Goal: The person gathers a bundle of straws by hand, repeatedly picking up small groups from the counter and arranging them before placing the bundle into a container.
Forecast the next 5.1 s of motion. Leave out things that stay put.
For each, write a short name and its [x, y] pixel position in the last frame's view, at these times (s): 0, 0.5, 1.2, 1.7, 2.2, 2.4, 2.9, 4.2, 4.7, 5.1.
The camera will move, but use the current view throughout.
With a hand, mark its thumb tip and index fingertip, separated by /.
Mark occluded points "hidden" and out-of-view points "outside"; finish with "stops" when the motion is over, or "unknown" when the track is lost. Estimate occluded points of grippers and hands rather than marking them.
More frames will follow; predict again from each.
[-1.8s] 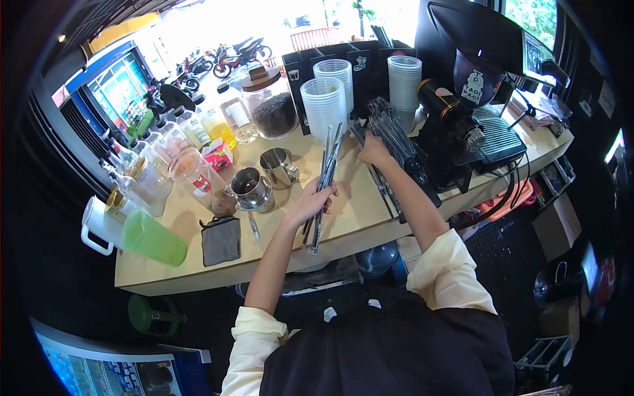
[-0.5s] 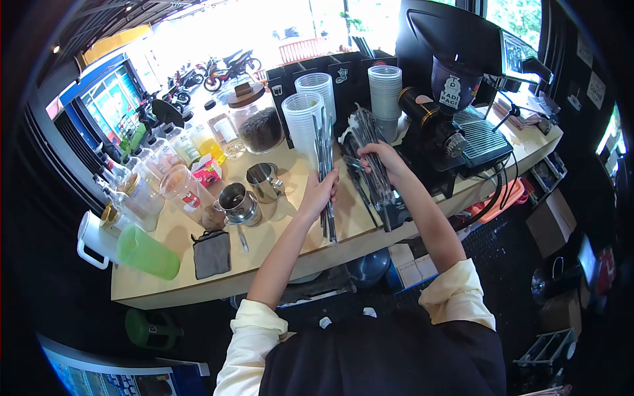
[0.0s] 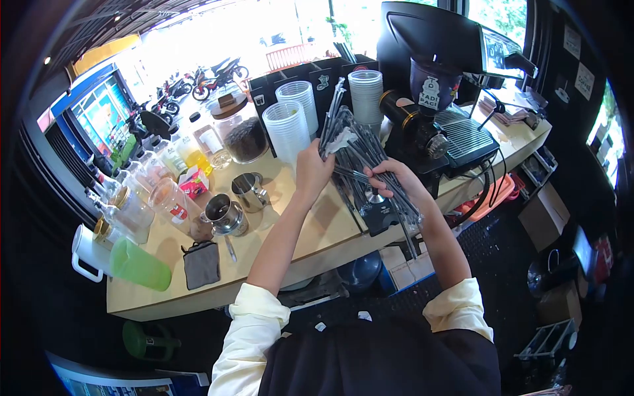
bundle of wrapped black straws: [330, 124] [328, 133] [323, 152] [278, 162] [292, 159] [291, 162] [289, 169] [262, 182] [257, 187] [262, 189]
left hand: [333, 150]/[325, 144] [335, 134]/[323, 128] [336, 188]/[319, 153] [301, 190]/[282, 168] [307, 192]/[297, 176] [309, 192]/[303, 181] [312, 192]/[306, 189] [286, 185]/[279, 178] [278, 191]/[271, 184] [284, 193]/[277, 184]
right hand: [378, 168]/[371, 170] [394, 166]/[391, 162] [325, 147]/[326, 132] [274, 170]/[279, 150] [280, 168]/[280, 157] [275, 177]/[279, 154] [281, 133]/[268, 114] [330, 205]/[328, 200] [327, 201]/[326, 185] [331, 198]/[335, 191]

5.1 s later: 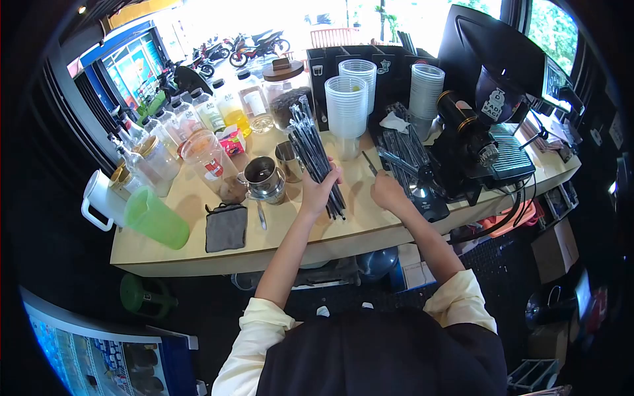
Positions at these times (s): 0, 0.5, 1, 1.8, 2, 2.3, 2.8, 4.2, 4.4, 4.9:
bundle of wrapped black straws: [315, 158] [343, 168] [333, 157] [342, 155] [342, 153] [365, 159] [392, 168] [343, 169] [336, 166] [336, 167]
left hand: [338, 167]/[331, 157] [369, 176]/[358, 167] [356, 155]/[352, 156] [364, 164]/[360, 165] [367, 151]/[367, 149] [391, 158]/[387, 158] [405, 181]/[408, 171] [354, 188]/[350, 177] [347, 187]/[344, 175] [346, 190]/[343, 178]
right hand: [377, 183]/[381, 176] [382, 182]/[379, 182] [364, 188]/[367, 167] [356, 149]/[369, 104] [366, 191]/[372, 152] [372, 204]/[369, 190] [391, 212]/[388, 203] [347, 160]/[329, 162] [343, 158]/[327, 161] [338, 167]/[329, 164]

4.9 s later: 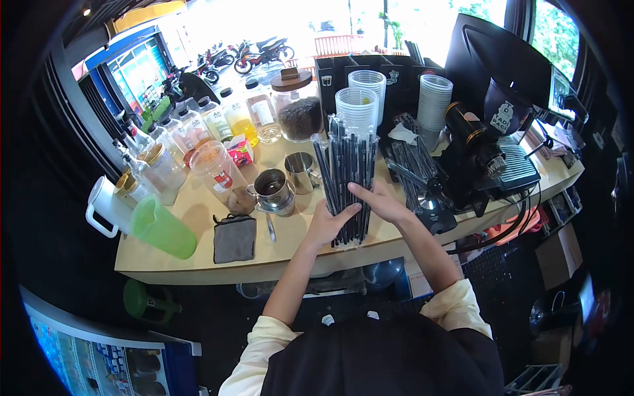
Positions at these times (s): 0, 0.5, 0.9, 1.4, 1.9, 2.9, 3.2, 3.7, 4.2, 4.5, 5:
bundle of wrapped black straws: [348, 181] [356, 186] [359, 185] [365, 179] [364, 185] [363, 174] [372, 178] [376, 177] [380, 179] stops
left hand: [358, 204]/[354, 192] [361, 197]/[358, 188] [360, 197]/[355, 184] [356, 196]/[357, 189] [363, 199]/[368, 203] [353, 174]/[360, 172] [371, 189]/[377, 190] [363, 190]/[377, 191] [373, 196]/[388, 200] [370, 194]/[382, 194] [371, 194]/[377, 189]
right hand: [351, 182]/[341, 178] [363, 175]/[358, 169] [373, 172]/[360, 170] [393, 156]/[389, 155] [362, 180]/[366, 177] [377, 189]/[374, 172] [378, 169]/[380, 168] [381, 163]/[387, 161] [378, 172]/[383, 171] [379, 171]/[387, 166] [380, 170]/[385, 166]

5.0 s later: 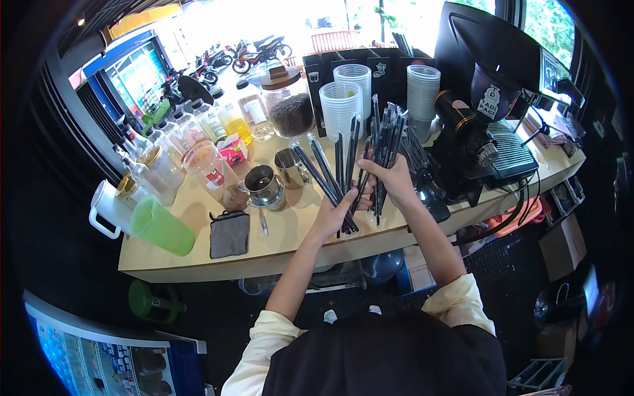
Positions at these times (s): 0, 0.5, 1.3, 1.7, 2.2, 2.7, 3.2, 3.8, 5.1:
bundle of wrapped black straws: [365, 170] [388, 161] [365, 174] [367, 174] [368, 175] [390, 158] [348, 180] [367, 165] [391, 155]
left hand: [354, 185]/[362, 181] [338, 178]/[347, 173] [357, 193]/[366, 192] [359, 195]/[365, 196] [362, 198]/[366, 199] [334, 172]/[345, 165] [329, 159]/[350, 163] [361, 174]/[367, 178] [328, 168]/[339, 173]
right hand: [362, 161]/[367, 157] [381, 144]/[381, 145] [352, 166]/[359, 166] [353, 170]/[362, 169] [353, 173]/[361, 172] [371, 155]/[375, 159] [353, 188]/[346, 177] [355, 168]/[359, 161] [376, 140]/[381, 140]

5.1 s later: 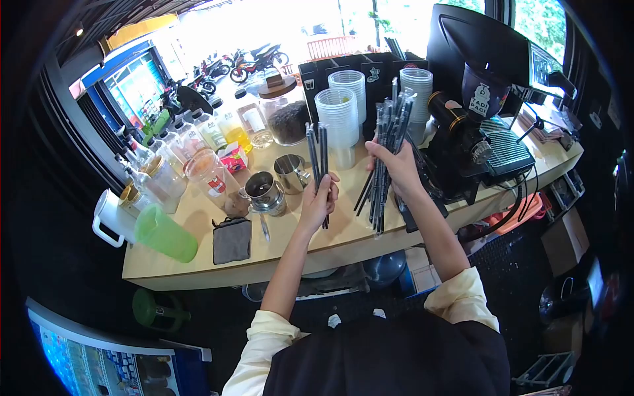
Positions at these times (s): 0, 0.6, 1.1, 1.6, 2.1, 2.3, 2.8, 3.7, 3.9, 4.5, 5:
bundle of wrapped black straws: [385, 156] [373, 166] [372, 167] [369, 167] [370, 166] [374, 161] [376, 157] [372, 154] [387, 147] [329, 187] [357, 172]
left hand: [325, 172]/[335, 177] [343, 179]/[358, 183] [340, 182]/[357, 199] [341, 185]/[355, 203] [346, 191]/[354, 208] [341, 193]/[348, 209] [351, 185]/[347, 178] [345, 166]/[343, 163] [309, 160]/[317, 160] [341, 152]/[353, 149] [335, 158]/[340, 160]
right hand: [369, 143]/[374, 142] [351, 156]/[359, 150] [354, 160]/[353, 146] [353, 162]/[355, 150] [356, 160]/[355, 143] [361, 154]/[360, 137] [360, 150]/[357, 150] [357, 146]/[362, 143] [370, 137]/[372, 138] [341, 195]/[331, 174] [356, 184]/[354, 168]

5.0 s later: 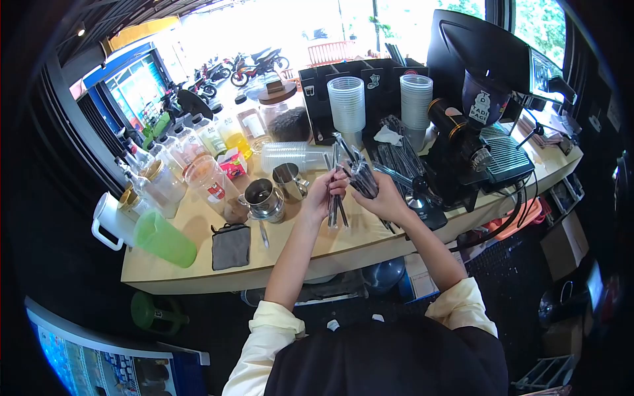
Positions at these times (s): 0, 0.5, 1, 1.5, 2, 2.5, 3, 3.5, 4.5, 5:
bundle of wrapped black straws: [357, 180] [368, 166] [351, 164] [343, 163] [338, 187] [338, 182] [286, 182] [281, 185] [296, 177] [345, 145]
stack of clear plastic cups: [295, 156] [295, 156] [295, 156] [295, 156] [295, 156] [295, 156] [295, 156] [291, 152] [313, 130] [297, 127]
left hand: [334, 166]/[339, 167] [334, 167]/[335, 165] [366, 194]/[352, 167] [360, 190]/[352, 176] [357, 194]/[349, 183] [356, 190]/[342, 178] [311, 191]/[306, 186] [306, 193]/[300, 188] [322, 186]/[317, 184] [364, 172]/[353, 146]
right hand: [355, 192]/[353, 176] [351, 162]/[354, 150] [332, 162]/[342, 161] [323, 171]/[330, 156] [314, 151]/[312, 148] [316, 181]/[322, 150] [308, 157]/[300, 128] [306, 167]/[295, 137] [308, 155]/[332, 124] [321, 149]/[326, 134]

